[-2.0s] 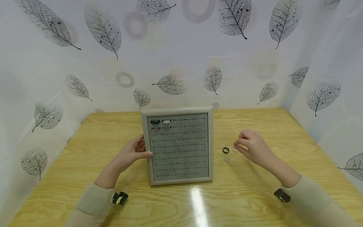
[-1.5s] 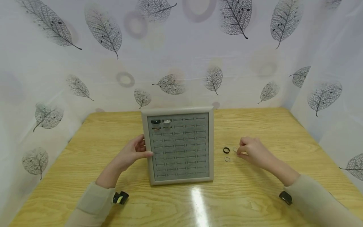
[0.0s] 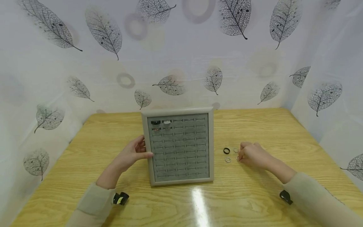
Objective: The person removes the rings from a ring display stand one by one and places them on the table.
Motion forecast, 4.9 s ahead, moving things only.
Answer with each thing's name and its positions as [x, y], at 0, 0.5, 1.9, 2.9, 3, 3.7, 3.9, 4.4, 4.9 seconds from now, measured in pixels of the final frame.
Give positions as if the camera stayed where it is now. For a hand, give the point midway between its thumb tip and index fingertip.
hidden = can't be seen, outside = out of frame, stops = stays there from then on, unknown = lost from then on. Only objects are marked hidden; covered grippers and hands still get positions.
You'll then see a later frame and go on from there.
right hand: [240, 162] [239, 158] [220, 143] [195, 130] [191, 128] [169, 126] [166, 124] stops

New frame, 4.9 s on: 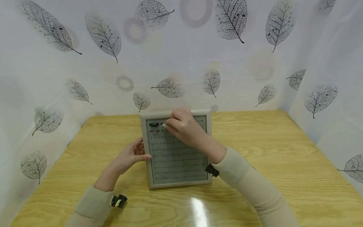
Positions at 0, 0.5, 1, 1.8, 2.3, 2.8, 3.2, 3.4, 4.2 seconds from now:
gold ring with white top: [164, 125] [166, 124] [182, 128] [222, 134] [228, 151] [228, 166] [228, 170] stops
right hand: [164, 126] [166, 127] [182, 131] [223, 139] [228, 154] [229, 168] [231, 173] stops

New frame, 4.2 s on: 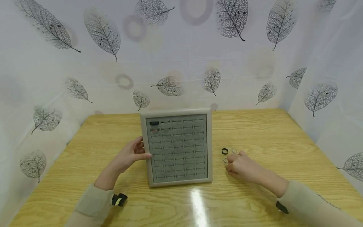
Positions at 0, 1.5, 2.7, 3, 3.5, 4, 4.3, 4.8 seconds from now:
right hand: [231, 173] [218, 153] [170, 131] [166, 131] stops

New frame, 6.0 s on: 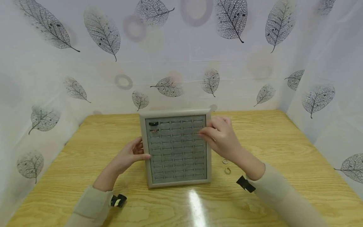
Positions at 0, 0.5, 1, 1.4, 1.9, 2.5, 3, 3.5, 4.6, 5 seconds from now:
thin gold ring: [199, 134] [216, 138] [231, 149] [235, 161] [237, 167] [237, 169] [237, 169] [237, 169] [237, 169] hidden
right hand: [199, 134] [218, 141] [232, 152] [236, 163] [238, 169] [238, 174] [238, 174] [231, 164] [203, 149] [190, 142]

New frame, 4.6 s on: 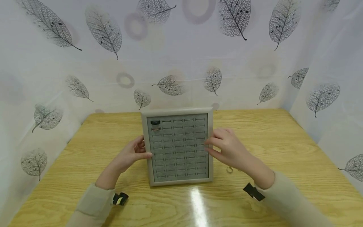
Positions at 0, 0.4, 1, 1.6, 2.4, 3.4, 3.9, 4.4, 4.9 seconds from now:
wide black ring: [155, 122] [155, 122] [155, 122] [155, 122] [154, 123] [157, 124] [168, 129] [184, 136] [203, 143]
right hand: [205, 148] [192, 141] [174, 129] [157, 124] [156, 123] [158, 126] [169, 132] [184, 139] [203, 146]

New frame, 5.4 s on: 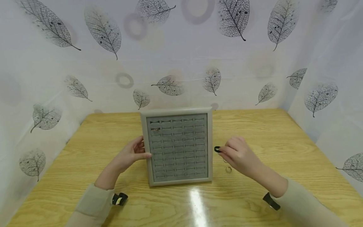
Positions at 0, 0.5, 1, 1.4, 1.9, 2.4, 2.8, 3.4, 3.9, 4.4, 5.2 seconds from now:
wide black ring: [218, 149] [225, 161] [229, 175] [230, 179] [231, 180] [232, 180] [232, 180] [232, 180] [232, 180] hidden hidden
right hand: [219, 153] [225, 165] [231, 179] [232, 185] [233, 186] [233, 179] [229, 168] [210, 155] [189, 143] [167, 136] [154, 130]

